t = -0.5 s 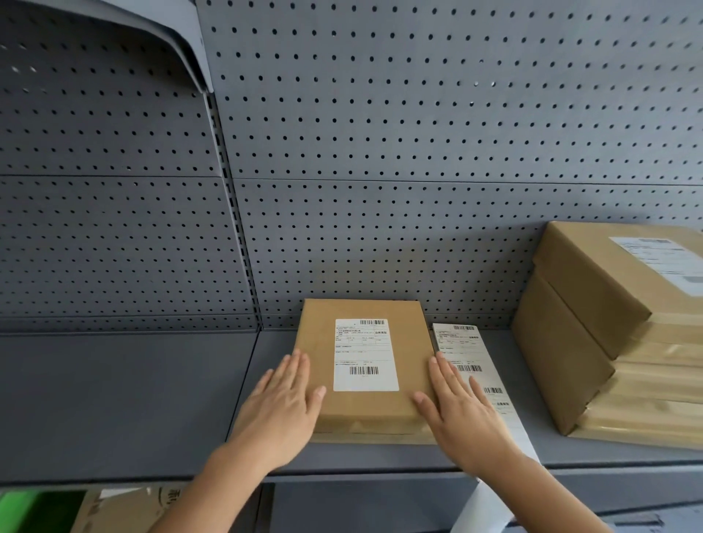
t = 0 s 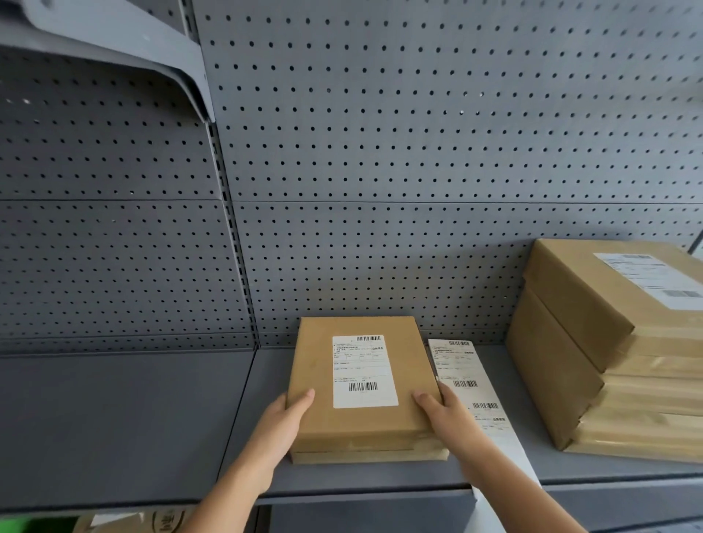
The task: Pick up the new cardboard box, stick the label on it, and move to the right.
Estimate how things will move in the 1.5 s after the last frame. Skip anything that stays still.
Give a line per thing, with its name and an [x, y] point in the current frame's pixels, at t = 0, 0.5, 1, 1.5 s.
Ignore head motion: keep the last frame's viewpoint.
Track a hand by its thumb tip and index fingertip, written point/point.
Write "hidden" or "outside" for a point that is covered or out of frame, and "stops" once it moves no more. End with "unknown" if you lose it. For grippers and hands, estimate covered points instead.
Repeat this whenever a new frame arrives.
brown cardboard box with white label: [365, 387] [453, 287] [658, 229] outside
left hand: [316, 390]/[315, 390] [384, 283]/[390, 293] [593, 209]/[566, 263] [671, 215]/[629, 267]
right hand: [417, 390]/[422, 381] [528, 280]/[531, 273] outside outside

